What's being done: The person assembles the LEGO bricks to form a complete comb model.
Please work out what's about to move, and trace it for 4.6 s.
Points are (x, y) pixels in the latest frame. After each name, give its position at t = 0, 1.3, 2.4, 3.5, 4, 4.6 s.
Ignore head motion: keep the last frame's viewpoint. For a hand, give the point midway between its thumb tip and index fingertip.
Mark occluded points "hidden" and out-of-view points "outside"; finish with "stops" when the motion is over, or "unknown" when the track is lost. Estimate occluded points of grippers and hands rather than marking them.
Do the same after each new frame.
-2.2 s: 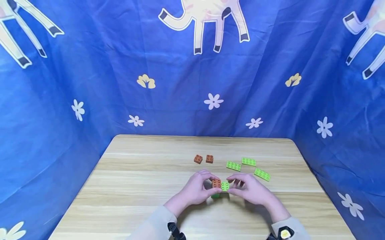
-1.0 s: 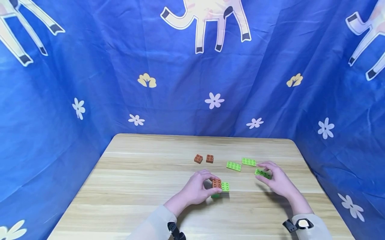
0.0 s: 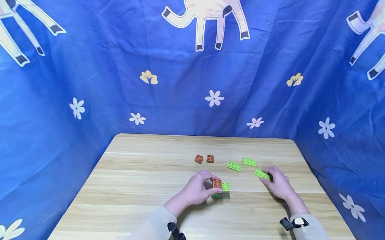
lime green 2x4 LEGO plate: (262, 175) (246, 167) (225, 176) (220, 179) stops
right hand: (252, 175) (235, 168) (214, 177) (209, 181) stops

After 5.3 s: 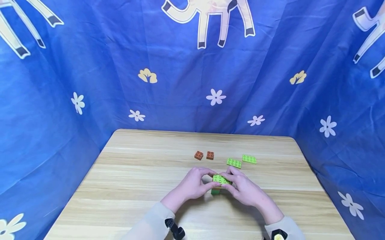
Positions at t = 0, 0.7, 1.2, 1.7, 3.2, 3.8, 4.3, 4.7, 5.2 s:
brown 2x2 LEGO brick: (199, 155) (199, 155) (199, 155) (199, 155) (199, 155) (198, 155) (198, 156) (204, 155) (213, 166)
left hand: (210, 180) (210, 180) (209, 181) (209, 181) (194, 156) (192, 154) (191, 155) (197, 156) (208, 167)

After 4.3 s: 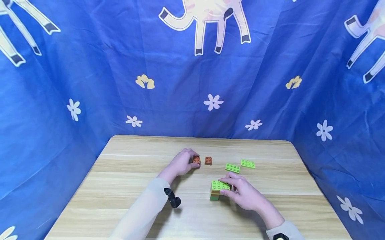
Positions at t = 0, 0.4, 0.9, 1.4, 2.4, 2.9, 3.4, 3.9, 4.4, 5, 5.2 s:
brown 2x2 LEGO brick: (197, 161) (203, 161) (212, 172) (216, 182) stops
left hand: (189, 161) (195, 162) (207, 173) (210, 183) (211, 186) stops

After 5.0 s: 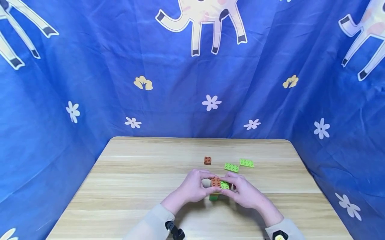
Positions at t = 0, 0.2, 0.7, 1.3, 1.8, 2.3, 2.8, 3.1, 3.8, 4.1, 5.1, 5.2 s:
lime green 2x4 LEGO plate: (247, 163) (247, 163) (247, 163) (247, 163) (247, 163) (247, 163) (247, 163) (247, 163) (248, 160) (245, 160) (235, 163) (233, 164)
right hand: (208, 186) (209, 187) (216, 184) (225, 176) (230, 169) (236, 164) (236, 162) (237, 163) (239, 160) (236, 160) (224, 162) (222, 164)

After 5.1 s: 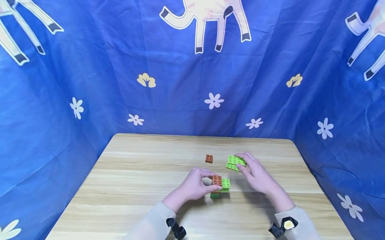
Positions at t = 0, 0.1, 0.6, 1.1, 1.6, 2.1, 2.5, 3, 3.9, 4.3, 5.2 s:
lime green 2x4 LEGO plate: (236, 161) (235, 161) (228, 168) (223, 175) (222, 177) stops
right hand: (226, 161) (224, 162) (217, 169) (212, 175) (211, 178) (211, 179) stops

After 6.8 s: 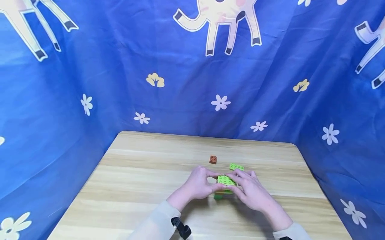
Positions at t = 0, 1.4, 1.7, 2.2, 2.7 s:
left hand: (215, 182) (215, 183) (208, 174) (203, 162) (203, 157)

